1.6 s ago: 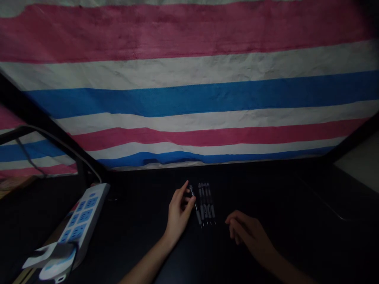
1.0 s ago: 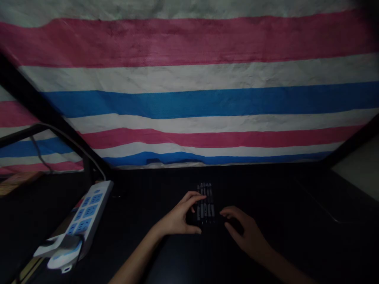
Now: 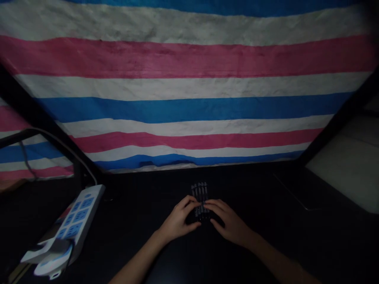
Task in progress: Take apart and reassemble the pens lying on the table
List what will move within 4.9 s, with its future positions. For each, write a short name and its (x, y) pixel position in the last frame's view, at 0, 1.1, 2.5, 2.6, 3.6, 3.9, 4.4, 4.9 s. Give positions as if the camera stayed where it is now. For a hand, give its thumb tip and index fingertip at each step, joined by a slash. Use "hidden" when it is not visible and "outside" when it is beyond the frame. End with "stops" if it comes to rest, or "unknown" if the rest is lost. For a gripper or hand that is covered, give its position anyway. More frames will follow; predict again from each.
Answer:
black retractable pen: (195, 201) (201, 203) (205, 205) (204, 205) (207, 216) (203, 223) (202, 220) (204, 224)
black retractable pen: (198, 201) (204, 203) (209, 204) stops
black retractable pen: (201, 200) (207, 203) (211, 204) stops
black retractable pen: (203, 200) (210, 203) (214, 204) stops
black retractable pen: (206, 200) (213, 202) (217, 203) stops
left hand: (199, 223)/(203, 205) (204, 228)/(208, 211) (197, 217)/(210, 209) (196, 214)/(208, 204) (200, 211)/(197, 192) (205, 211)/(207, 211) stops
right hand: (214, 219)/(203, 207) (224, 218)/(208, 213) (230, 210)/(220, 210) (231, 210)/(222, 210) (209, 230)/(206, 246) (205, 242)/(203, 258) (206, 241)/(207, 257) (205, 252)/(212, 255)

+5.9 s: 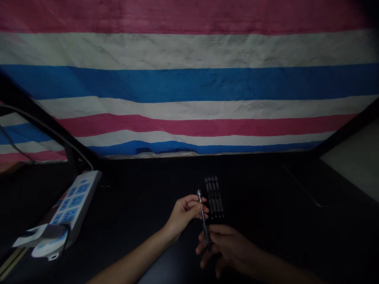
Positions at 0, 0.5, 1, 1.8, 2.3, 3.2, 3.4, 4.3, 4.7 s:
left hand: (205, 204)/(206, 202) (204, 204)/(206, 201) (204, 203)/(205, 201) (195, 194)/(195, 193) (204, 209)/(202, 209) (201, 204)/(201, 204) stops
right hand: (207, 233)/(201, 239) (207, 237)/(203, 239) (206, 249)/(202, 250) (208, 266)/(206, 259) (206, 249)/(208, 245) (205, 246)/(204, 237) (206, 238)/(206, 239) (206, 234)/(205, 240) (207, 232)/(206, 241)

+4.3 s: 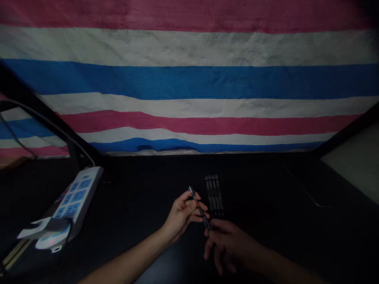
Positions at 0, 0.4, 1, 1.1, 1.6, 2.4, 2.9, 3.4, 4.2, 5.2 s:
black retractable pen: (200, 210) (201, 211) (202, 215) (202, 215) (202, 213) (203, 212) (200, 213) (199, 212) (198, 210) (201, 197)
left hand: (200, 201)/(199, 200) (201, 202)/(200, 201) (202, 203)/(202, 204) (202, 203)/(201, 203) (202, 206)/(201, 204) (201, 203)/(203, 200) (202, 203)/(199, 186) (200, 198)/(196, 183) (198, 197)/(193, 182) (203, 187)/(199, 173)
right hand: (206, 230)/(204, 236) (207, 228)/(205, 237) (208, 227)/(206, 244) (208, 227)/(206, 239) (206, 233)/(207, 240) (210, 222)/(205, 234) (213, 214)/(207, 219) (212, 214)/(207, 220) (212, 216)/(207, 222) (218, 219)/(208, 214)

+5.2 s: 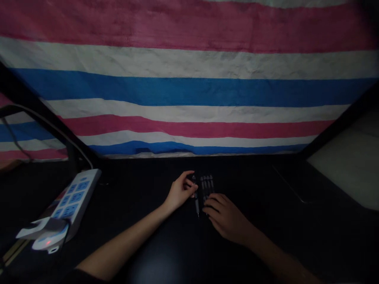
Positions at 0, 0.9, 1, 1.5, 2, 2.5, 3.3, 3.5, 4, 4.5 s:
black retractable pen: (204, 194) (209, 193) (213, 193) (195, 208) (195, 213) (196, 214) stops
left hand: (198, 186)/(195, 173) (193, 198)/(191, 192) (192, 196)/(191, 192) (188, 191)/(192, 194) (192, 197)/(196, 202) (192, 196)/(195, 202) stops
right hand: (212, 216)/(203, 212) (223, 202)/(217, 200) (229, 199)/(226, 196) (205, 228)/(208, 216) (198, 235)/(198, 242) (200, 226)/(201, 233) (200, 229)/(199, 234) (201, 228)/(197, 233) (200, 229)/(198, 232) (201, 228)/(200, 231)

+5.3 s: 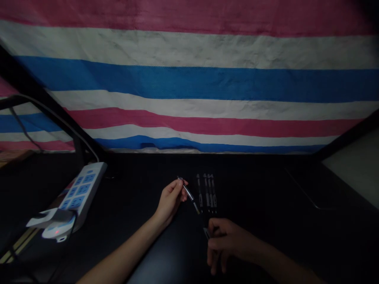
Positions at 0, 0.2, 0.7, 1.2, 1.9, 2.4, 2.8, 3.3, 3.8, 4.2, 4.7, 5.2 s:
black retractable pen: (195, 207) (195, 207) (198, 207) (202, 212) (199, 209) (200, 211) (199, 211) (198, 214) (197, 209) stops
left hand: (184, 180)/(188, 184) (182, 179)/(186, 182) (190, 185)/(194, 190) (196, 193)/(199, 199) (194, 191)/(197, 197) (192, 191)/(196, 197) (191, 191)/(195, 197) (190, 199)/(192, 205) (196, 198)/(196, 184) (196, 198)/(191, 186) stops
right hand: (208, 245)/(210, 237) (208, 244)/(210, 237) (206, 239)/(210, 234) (209, 219)/(206, 231) (208, 221)/(206, 231) (205, 229)/(208, 231) (205, 229)/(208, 232) (209, 231)/(210, 243) (209, 218)/(205, 233) (208, 223)/(206, 233) stops

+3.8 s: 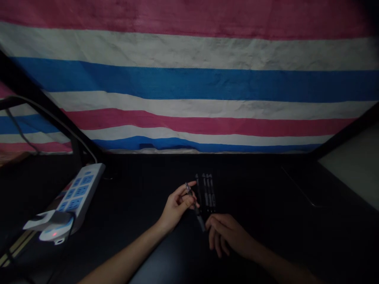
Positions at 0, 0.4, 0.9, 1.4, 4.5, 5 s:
black retractable pen: (196, 208) (193, 211) (193, 208) (194, 209) (197, 196) (197, 196)
right hand: (208, 217)/(204, 232) (207, 221)/(205, 232) (207, 220)/(205, 230) (206, 222)/(205, 231) (207, 226)/(206, 234) (207, 225)/(205, 233)

